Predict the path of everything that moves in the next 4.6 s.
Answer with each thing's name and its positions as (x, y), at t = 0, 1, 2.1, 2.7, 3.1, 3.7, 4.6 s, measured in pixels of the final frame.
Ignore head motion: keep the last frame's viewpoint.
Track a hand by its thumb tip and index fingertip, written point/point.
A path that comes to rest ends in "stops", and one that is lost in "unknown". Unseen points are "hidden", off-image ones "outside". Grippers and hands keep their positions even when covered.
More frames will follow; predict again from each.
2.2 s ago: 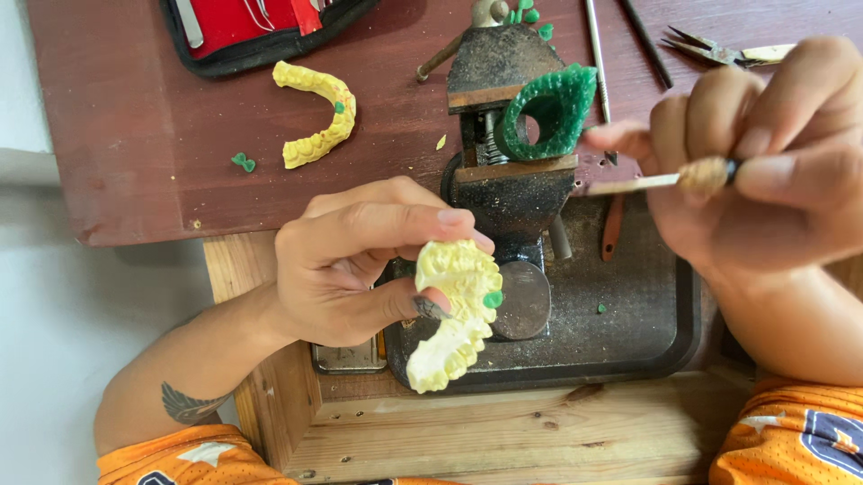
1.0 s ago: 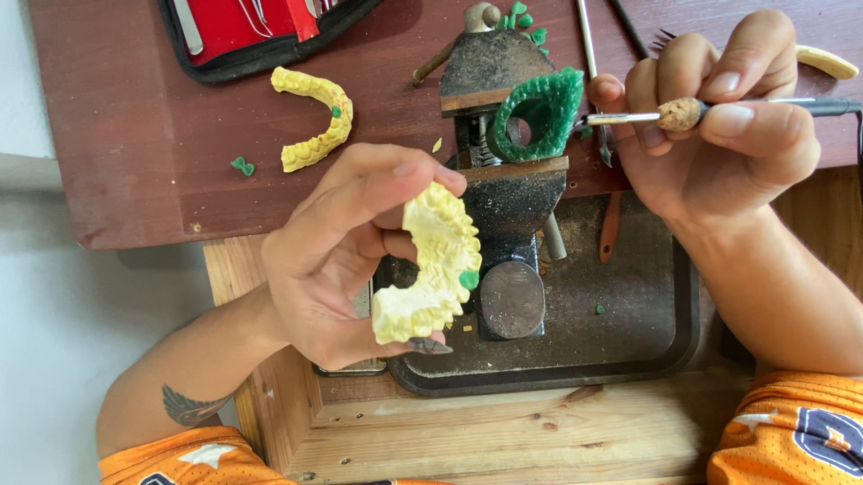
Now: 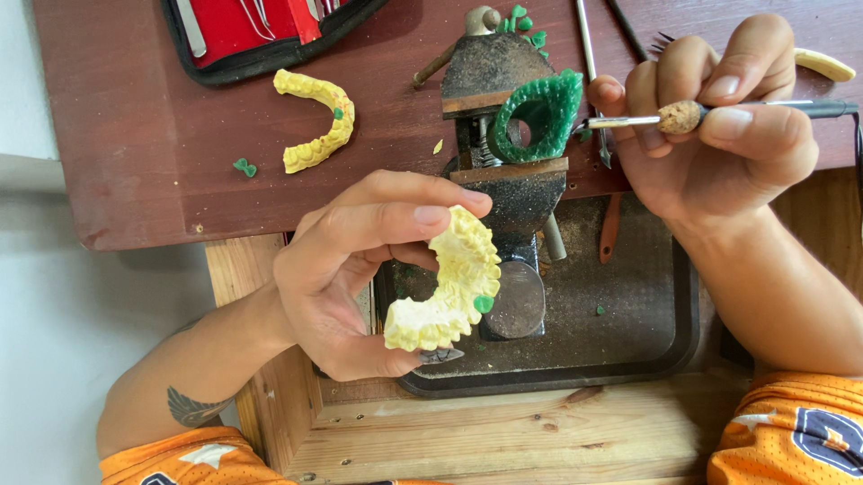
electric wax pen with cork collar: (701, 116) (696, 114) (696, 115) (696, 115) (717, 174) (654, 318) (638, 314)
left hand: (415, 361)/(437, 215) (417, 363)/(440, 212) (430, 354)/(436, 219) (433, 352)/(434, 219) (415, 362)/(426, 217) (415, 359)/(432, 217) (427, 346)/(431, 226)
right hand: (713, 125)/(727, 102) (710, 126)/(726, 101) (710, 126)/(726, 101) (708, 124)/(728, 98) (742, 188)/(751, 150) (676, 334)/(680, 322) (653, 326)/(680, 316)

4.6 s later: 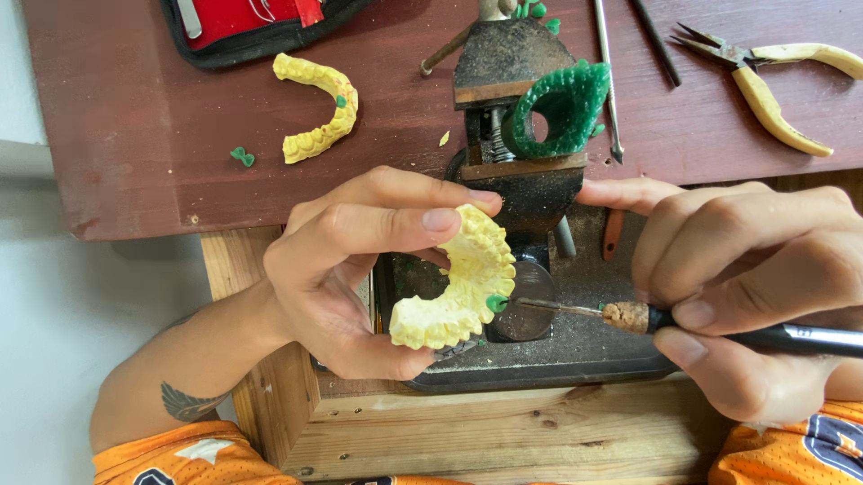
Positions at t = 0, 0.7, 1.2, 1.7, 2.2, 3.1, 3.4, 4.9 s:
large yellow dental cast: (469, 283) (469, 283) (471, 283) (473, 309) stops
electric wax pen with cork collar: (657, 319) (662, 315) (660, 316) (673, 300) (665, 298) (670, 291) stops
left hand: (435, 350)/(443, 224) (430, 357)/(442, 227) (430, 356)/(442, 227) (472, 329)/(434, 286) (473, 333)/(436, 294) (477, 331)/(436, 294) (475, 329)/(439, 293) (469, 337)/(433, 288)
right hand: (671, 332)/(704, 323) (681, 331)/(697, 324) (674, 330)/(698, 322) (692, 312)/(707, 293) (684, 308)/(707, 291) (688, 298)/(714, 278) (686, 302)/(707, 282) (693, 296)/(706, 277)

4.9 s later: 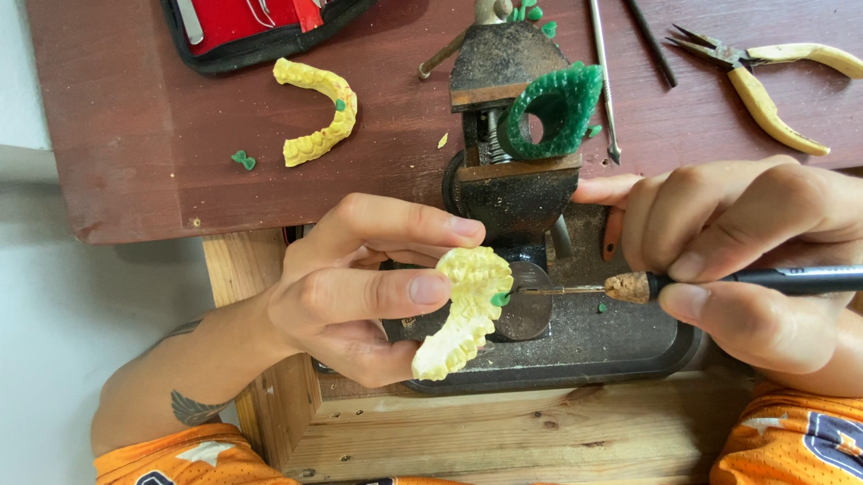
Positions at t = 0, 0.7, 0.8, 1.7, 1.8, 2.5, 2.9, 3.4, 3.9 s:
left hand: (466, 336)/(429, 287) (464, 335)/(432, 284) (464, 335)/(432, 283) (460, 339)/(432, 282) (462, 336)/(429, 283) (462, 337)/(435, 280) (464, 333)/(432, 282) (470, 331)/(436, 275) (452, 340)/(435, 256)
right hand: (685, 293)/(697, 275) (678, 288)/(694, 280) (679, 286)/(695, 274) (685, 289)/(693, 279) (682, 291)/(690, 282) (681, 295)/(698, 278) (687, 291)/(700, 277) (689, 283)/(703, 279) (698, 279)/(711, 257)

